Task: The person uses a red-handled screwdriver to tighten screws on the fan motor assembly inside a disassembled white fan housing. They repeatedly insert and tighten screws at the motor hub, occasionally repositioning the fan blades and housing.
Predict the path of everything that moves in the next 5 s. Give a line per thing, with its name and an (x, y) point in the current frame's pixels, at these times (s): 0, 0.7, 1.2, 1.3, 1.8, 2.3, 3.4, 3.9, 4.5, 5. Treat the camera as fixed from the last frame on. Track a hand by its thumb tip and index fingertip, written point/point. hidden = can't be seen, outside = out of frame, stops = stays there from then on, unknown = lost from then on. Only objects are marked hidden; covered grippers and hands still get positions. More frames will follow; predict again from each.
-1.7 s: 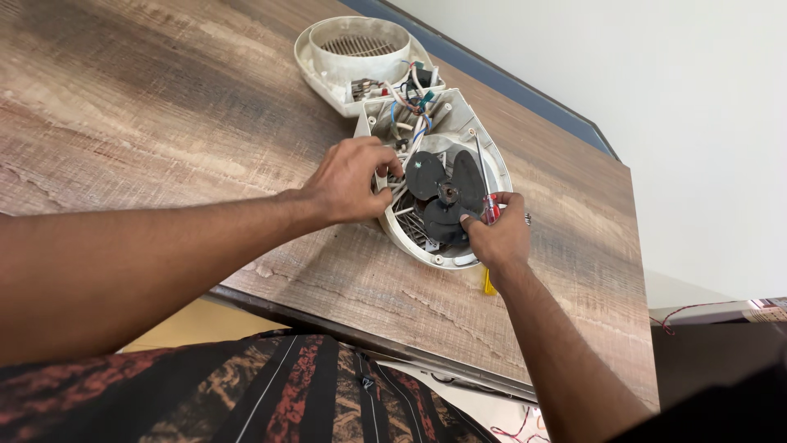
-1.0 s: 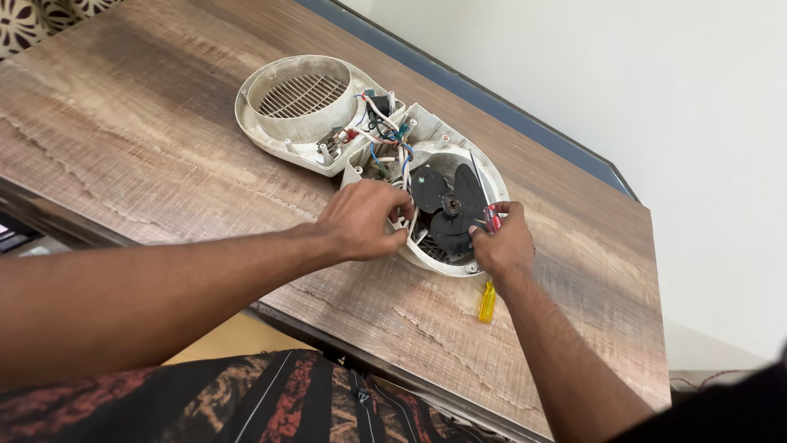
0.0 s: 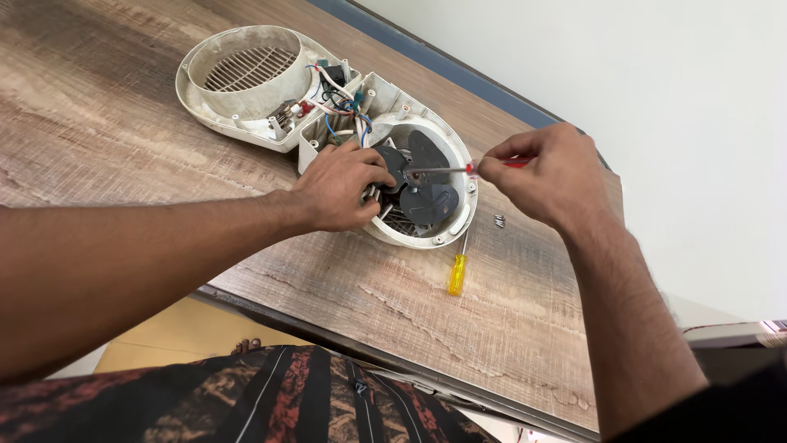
red-handled screwdriver: (473, 169) (435, 161) (424, 170) (421, 171) (419, 173) (423, 179) (420, 183) (422, 186) (425, 179) (423, 172)
left hand: (373, 203)/(386, 185) (374, 207)/(401, 184) (377, 210)/(402, 186) (377, 212)/(402, 187) (377, 215)/(403, 189) (383, 216)/(403, 193) (397, 207)/(409, 189) (405, 208)/(402, 198) (384, 211)/(409, 187) (408, 196)/(404, 190)
right hand: (485, 171)/(497, 170) (427, 156)/(451, 148) (421, 160)/(449, 157) (419, 164)/(445, 158) (418, 168)/(439, 159) (418, 176)/(445, 173) (423, 185)/(434, 183) (428, 165)/(456, 179) (443, 175)/(430, 171) (435, 151)/(457, 160)

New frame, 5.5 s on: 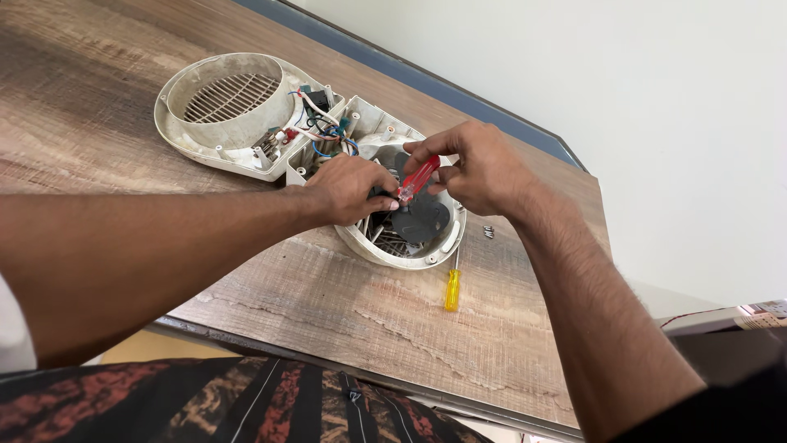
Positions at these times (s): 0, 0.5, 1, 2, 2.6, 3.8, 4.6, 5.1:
right hand: (429, 186)/(407, 172) (409, 156)/(445, 174) (431, 174)/(410, 158) (425, 184)/(415, 151) (419, 176)/(422, 159) (442, 185)/(403, 167) (439, 172)/(414, 158) (417, 166)/(422, 160)

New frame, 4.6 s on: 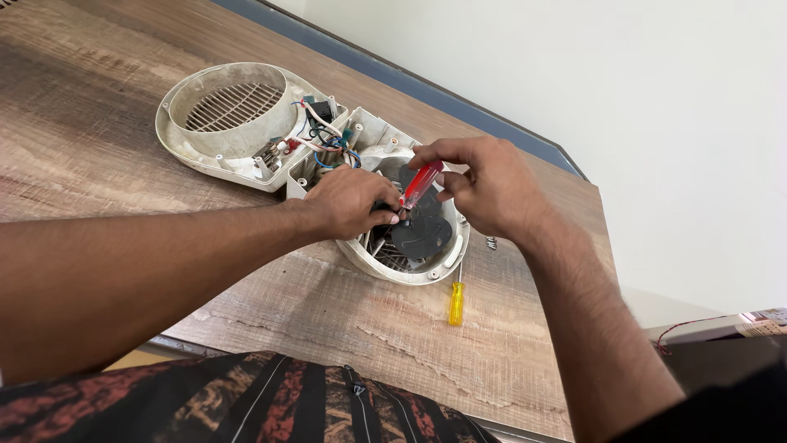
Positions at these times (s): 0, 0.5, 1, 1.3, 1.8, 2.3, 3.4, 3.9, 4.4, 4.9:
red-handled screwdriver: (416, 190) (415, 190) (414, 193) (419, 187) (411, 193) (414, 191) (417, 187) (421, 181) (447, 162) (484, 151)
left hand: (394, 224)/(395, 216) (393, 226)/(394, 217) (395, 226)/(392, 216) (395, 225)/(393, 215) (394, 226)/(393, 215) (395, 225)/(394, 216) (394, 226)/(394, 215) (395, 225)/(392, 218) (398, 219)/(401, 208) (419, 161)/(398, 167)
right hand: (441, 179)/(416, 165) (419, 174)/(424, 168) (419, 171)/(453, 189) (435, 176)/(413, 160) (415, 187)/(420, 169) (419, 193)/(426, 173) (442, 186)/(424, 154) (440, 180)/(429, 149) (463, 138)/(482, 123) (519, 129)/(538, 131)

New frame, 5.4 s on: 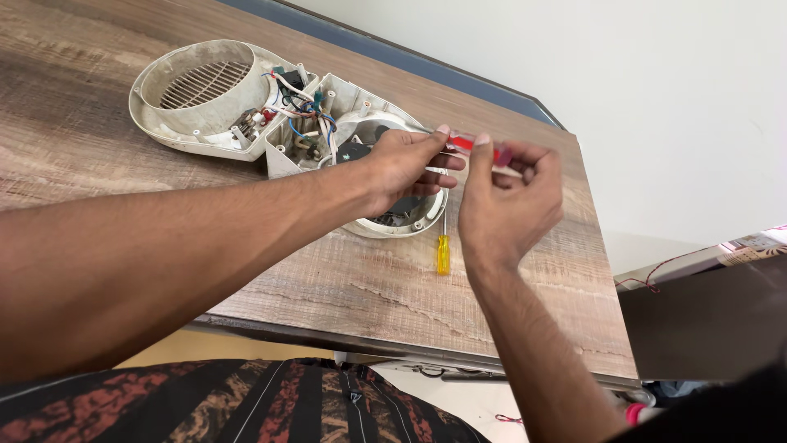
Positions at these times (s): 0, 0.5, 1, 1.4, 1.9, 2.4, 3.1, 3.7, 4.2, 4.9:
red-handled screwdriver: (457, 141) (488, 198) (460, 234) (446, 243) (447, 242) (456, 245) stops
black three-blade fan impeller: (379, 178) (379, 178) (379, 178) (379, 178) (379, 178) (379, 178) (375, 178) (378, 173) (372, 166) (368, 158)
left hand: (446, 129)/(459, 153) (472, 208)/(477, 189) (449, 256)/(451, 243) (445, 260)/(448, 251) (456, 269)/(460, 263) (403, 177)/(408, 170) (365, 195)/(367, 185) (383, 201)/(384, 187) stops
right hand: (487, 143)/(504, 151) (481, 225)/(485, 217) (460, 256)/(465, 250) (447, 261)/(451, 257) (440, 269)/(455, 257) (442, 206)/(445, 199) (358, 237)/(370, 215) (357, 246)/(383, 206) (348, 235)/(384, 201) (353, 235)/(381, 204)

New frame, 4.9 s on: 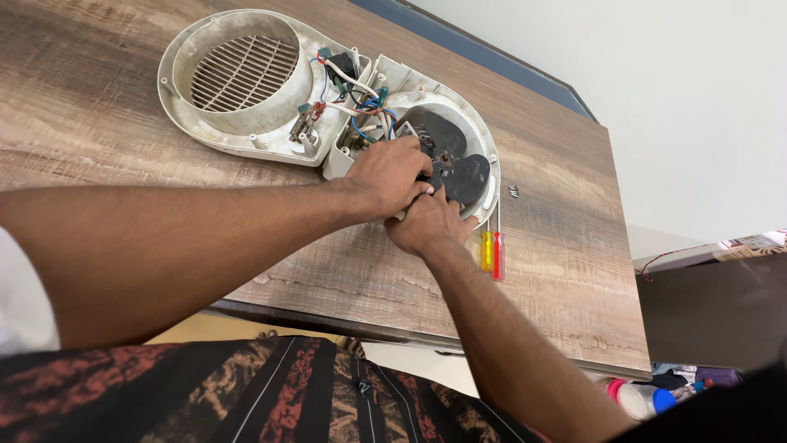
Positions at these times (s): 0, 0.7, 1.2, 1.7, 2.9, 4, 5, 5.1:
small metal screw: hidden hidden hidden hidden hidden hidden (445, 188) (458, 177)
right hand: (388, 227)/(416, 193) (386, 220)/(418, 201) (394, 232)/(419, 195) (393, 230)/(419, 199) (397, 221)/(416, 206) (385, 218)/(417, 192) (443, 209)/(450, 189) (455, 200)/(463, 177)

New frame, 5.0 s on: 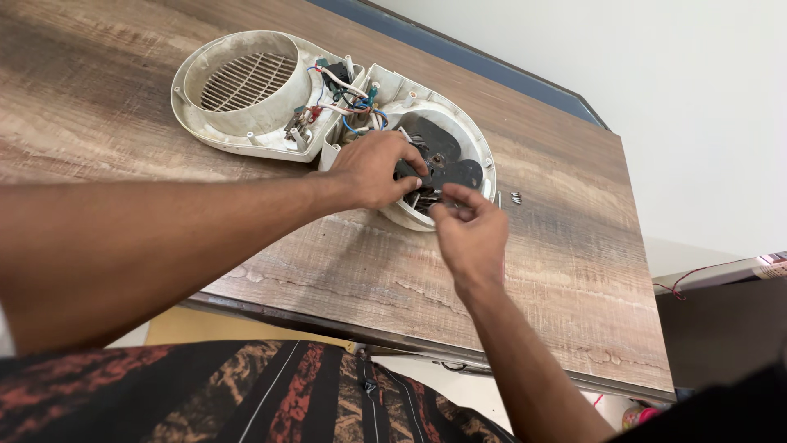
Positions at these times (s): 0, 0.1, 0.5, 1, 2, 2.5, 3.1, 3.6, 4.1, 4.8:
white fan housing: (413, 150) (409, 151) (399, 162) stops
black three-blade fan impeller: (437, 161) (435, 162) (437, 180) stops
small metal screw: (438, 192) (449, 180) (467, 168) (501, 165) (563, 187) (565, 203) (542, 206) (518, 204) (512, 207) (516, 214)
left hand: (415, 188)/(417, 177) (424, 186)/(427, 172) (456, 172)/(454, 160) (490, 166)/(481, 158) (560, 188)/(545, 185) (563, 198)/(553, 194) (543, 228)/(527, 200) (525, 231)/(506, 199) (522, 233)/(501, 206) (527, 238)/(505, 210)
right hand: (436, 213)/(444, 194) (446, 203)/(454, 180) (471, 191)/(475, 164) (514, 182)/(507, 176) (567, 200)/(566, 189) (571, 211)/(567, 208) (546, 213)/(545, 209) (529, 220)/(524, 206) (522, 223)/(517, 207) (525, 228)/(520, 216)

